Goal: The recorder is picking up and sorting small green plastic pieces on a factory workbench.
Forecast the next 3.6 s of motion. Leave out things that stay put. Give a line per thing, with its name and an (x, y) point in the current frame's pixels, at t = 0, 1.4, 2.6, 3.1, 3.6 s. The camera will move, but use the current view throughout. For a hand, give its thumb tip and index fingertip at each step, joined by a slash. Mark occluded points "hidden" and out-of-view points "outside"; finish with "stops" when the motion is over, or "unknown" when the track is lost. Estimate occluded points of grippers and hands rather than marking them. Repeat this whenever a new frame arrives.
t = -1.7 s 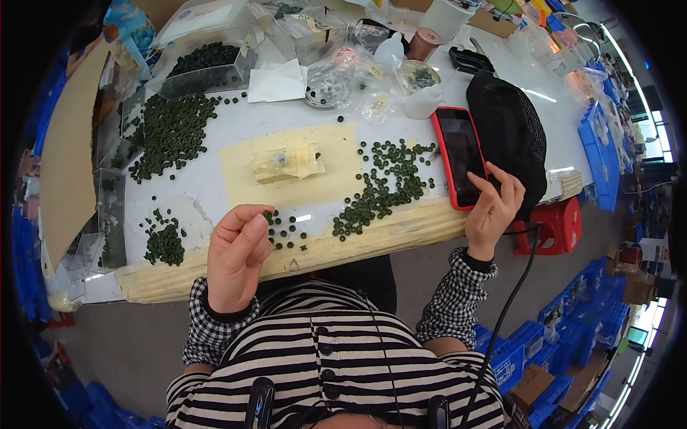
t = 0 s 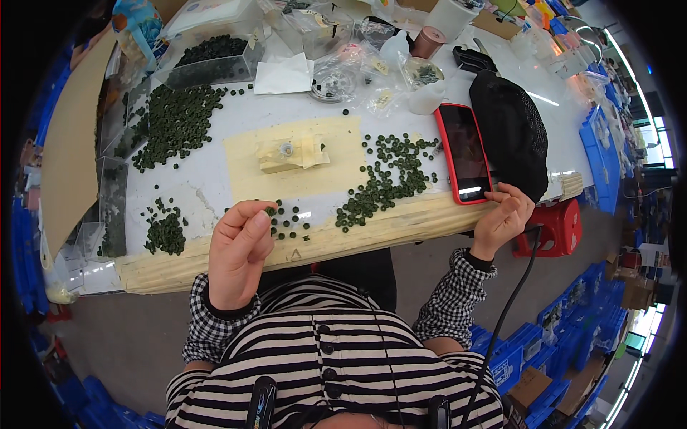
small green plastic piece: (270, 211) (258, 214) hidden (256, 219) hidden
right hand: (517, 198)/(490, 196) (512, 194)/(490, 196) (509, 135)/(494, 135) (521, 198)/(496, 189) (521, 200)/(495, 192)

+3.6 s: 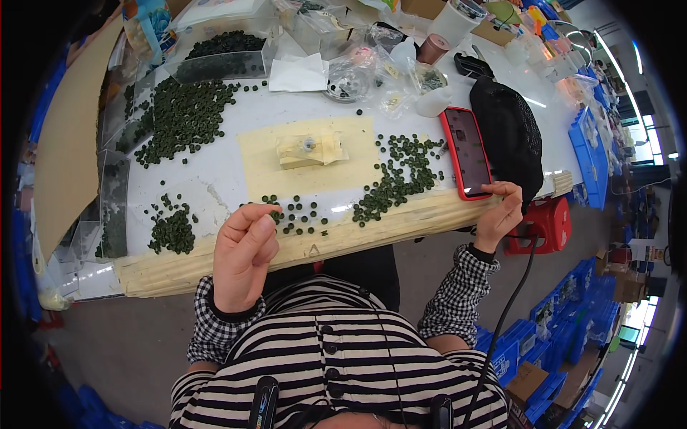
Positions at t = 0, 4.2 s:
right hand: (520, 196)/(495, 189) (502, 153)/(489, 141)

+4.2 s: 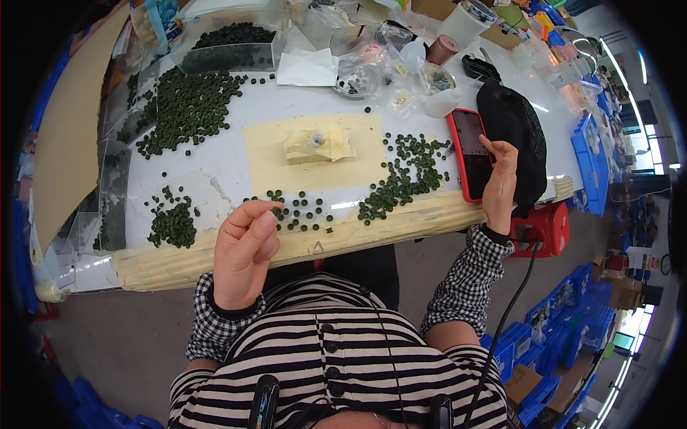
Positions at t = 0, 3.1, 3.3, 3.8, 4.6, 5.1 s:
smartphone in red case: (472, 153) (470, 143) (486, 134) (487, 9) (314, 6) (350, 22)
small green plastic piece: hidden (275, 211) (271, 211) (278, 210) (292, 213) (325, 220)
right hand: (507, 156)/(494, 143) (457, 153)/(494, 131) (472, 148)/(512, 126) (482, 22)/(507, 7) (314, 13)/outside (348, 238)/(336, 216)

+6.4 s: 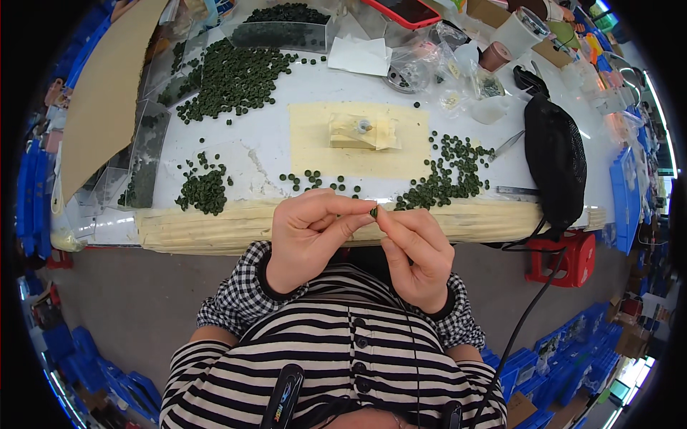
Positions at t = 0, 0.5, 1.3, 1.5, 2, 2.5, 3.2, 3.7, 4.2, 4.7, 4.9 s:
small green plastic piece: (375, 212) (335, 198) hidden hidden hidden hidden hidden hidden hidden hidden hidden
left hand: (363, 221)/(369, 202) (327, 200)/(333, 187) (286, 171)/(310, 168) (308, 175)/(339, 171) (338, 196)/(364, 178) (339, 210)/(358, 195) (343, 215)/(353, 202) (350, 221)/(353, 206) (359, 218)/(362, 196) (349, 215)/(354, 196) (355, 215)/(360, 199)
right hand: (380, 237)/(377, 211) (446, 193)/(448, 178) (418, 173)/(426, 176) (418, 178)/(424, 177) (392, 207)/(388, 194) (382, 214)/(382, 201) (370, 221)/(373, 208) (364, 223)/(370, 211) (369, 218)/(373, 202) (367, 222)/(365, 203) (368, 226)/(366, 207)

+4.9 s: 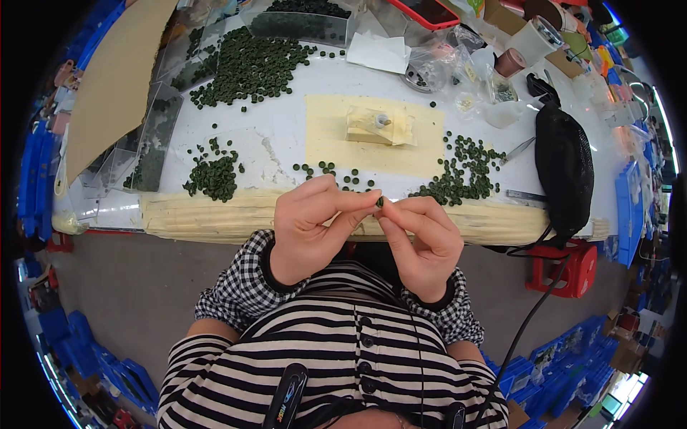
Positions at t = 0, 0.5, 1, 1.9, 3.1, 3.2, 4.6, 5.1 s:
left hand: (369, 209)/(376, 192) (365, 211)/(371, 196) (365, 212)/(372, 198) (357, 207)/(363, 193) (267, 138)/(291, 128) (282, 147)/(316, 148) (354, 210)/(370, 190) (363, 224)/(367, 204)
right hand: (381, 220)/(382, 200) (382, 222)/(380, 201) (379, 223)/(377, 204) (389, 215)/(387, 197) (447, 163)/(452, 162) (446, 170)/(451, 166) (392, 219)/(398, 208) (380, 218)/(384, 209)

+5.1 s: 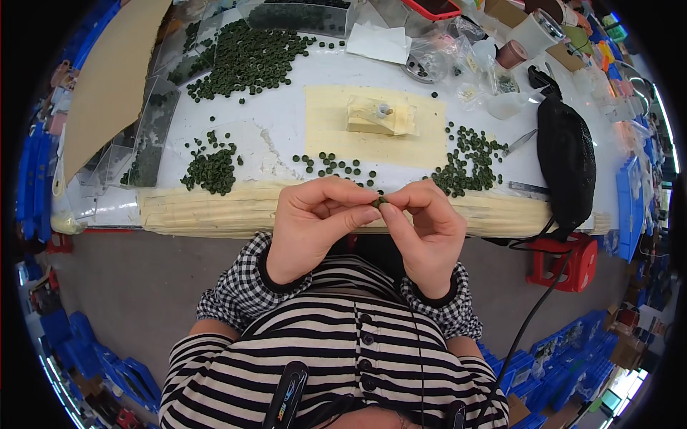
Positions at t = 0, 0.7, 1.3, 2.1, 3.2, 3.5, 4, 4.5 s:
small green plastic piece: (377, 203) (375, 198) (377, 195) (379, 198) (370, 204) (318, 179) hidden hidden
left hand: (365, 216)/(369, 196) (364, 209)/(371, 193) (363, 203)/(374, 186) (366, 208)/(375, 191) (357, 208)/(368, 196) (308, 186)/(315, 173) (289, 182)/(298, 171) (290, 180)/(297, 167)
right hand: (383, 210)/(386, 201) (384, 214)/(382, 196) (384, 217)/(381, 193) (383, 215)/(383, 195) (375, 221)/(372, 202) (421, 196)/(427, 171) (418, 196)/(420, 179) (388, 211)/(387, 201)

